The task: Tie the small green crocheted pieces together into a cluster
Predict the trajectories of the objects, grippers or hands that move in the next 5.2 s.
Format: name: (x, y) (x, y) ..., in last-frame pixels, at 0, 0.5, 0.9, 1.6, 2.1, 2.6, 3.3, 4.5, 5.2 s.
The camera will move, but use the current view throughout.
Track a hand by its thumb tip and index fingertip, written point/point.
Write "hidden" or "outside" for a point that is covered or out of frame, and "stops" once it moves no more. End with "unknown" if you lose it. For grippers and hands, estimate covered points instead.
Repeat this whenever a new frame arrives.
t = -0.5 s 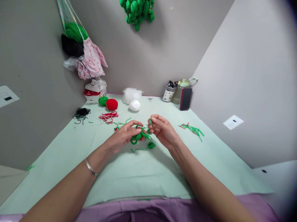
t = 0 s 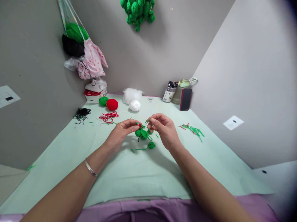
bunch of small green crocheted pieces: (143, 133) (143, 133) (143, 134) (143, 135) (142, 136) (141, 136) (140, 134) (141, 135) (138, 138)
left hand: (140, 126)/(140, 125) (142, 127)/(139, 126) (142, 127)/(140, 127) (143, 128)/(142, 128) (142, 127)/(141, 127) (141, 127)/(139, 127) (141, 126)/(139, 125) (142, 129)/(144, 128) (144, 130)/(142, 134)
right hand: (151, 119)/(151, 120) (151, 118)/(151, 120) (151, 119)/(151, 120) (150, 119)/(151, 121) (148, 122)/(149, 123) (147, 122)/(149, 124) (148, 122)/(148, 124) (143, 124)/(144, 127) (140, 127)/(142, 131)

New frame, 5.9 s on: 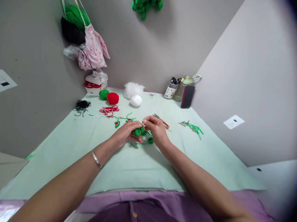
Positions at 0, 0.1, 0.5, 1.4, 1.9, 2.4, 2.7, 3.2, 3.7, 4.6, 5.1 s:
bunch of small green crocheted pieces: (140, 131) (140, 132) (141, 133) (142, 136) (141, 132) (144, 133) (145, 133) (143, 138) (146, 137) (145, 131) (144, 132)
left hand: (145, 125)/(144, 129) (145, 125)/(145, 130) (145, 125)/(144, 129) (148, 128)/(144, 130) (145, 124)/(146, 128) (148, 128)/(148, 130) (147, 128)/(147, 130) (148, 134)/(146, 137) (148, 129)/(139, 128) (142, 119)/(143, 123) (141, 121)/(142, 123)
right hand: (143, 122)/(145, 124) (143, 122)/(145, 124) (143, 123)/(145, 124) (149, 117)/(149, 119) (149, 117)/(147, 118) (150, 116)/(151, 120) (153, 115)/(154, 117) (151, 117)/(152, 119) (146, 118)/(147, 120) (148, 118)/(145, 120) (145, 121)/(144, 124)

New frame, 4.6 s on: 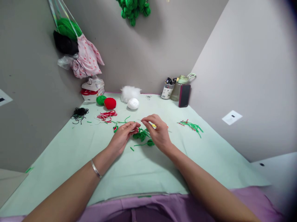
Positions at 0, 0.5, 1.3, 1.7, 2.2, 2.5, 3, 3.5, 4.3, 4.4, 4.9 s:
bunch of small green crocheted pieces: (142, 134) (141, 135) (140, 135) (139, 135) (139, 135) (139, 135) (139, 135) (139, 133) (133, 131) stops
left hand: (138, 123)/(140, 126) (138, 124)/(139, 126) (136, 127)/(140, 129) (136, 127)/(141, 128) (136, 127)/(141, 128) (135, 127)/(140, 127) (135, 127)/(139, 126) (134, 129)/(139, 128) (131, 134)/(136, 131) (132, 135)/(136, 132) (133, 134)/(136, 135)
right hand: (144, 121)/(141, 123) (142, 124)/(141, 127) (138, 126)/(137, 128) (138, 126)/(138, 130) (138, 127)/(138, 132) (139, 126)/(138, 131) (138, 127)/(137, 131) (138, 128)/(139, 132) (135, 132)/(136, 136) (135, 132)/(136, 136) (132, 134)/(136, 139)

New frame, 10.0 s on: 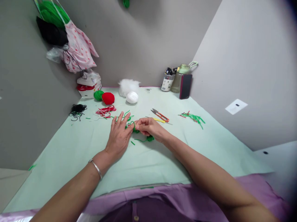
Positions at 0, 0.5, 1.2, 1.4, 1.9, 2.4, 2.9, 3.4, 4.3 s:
left hand: (132, 129)/(137, 124) (131, 128)/(135, 127) (131, 126)/(131, 122) (130, 125)/(131, 124) (130, 126)/(132, 124) (131, 121)/(136, 124) (129, 124)/(133, 123) (129, 126)/(133, 124) (130, 127)/(134, 127)
right hand: (135, 128)/(138, 129) (133, 128)/(137, 129) (131, 129)/(136, 131) (134, 122)/(138, 125) (132, 129)/(135, 130) (133, 128)/(132, 128) (134, 122)/(131, 125) (132, 126)/(130, 129) (133, 128)/(134, 132)

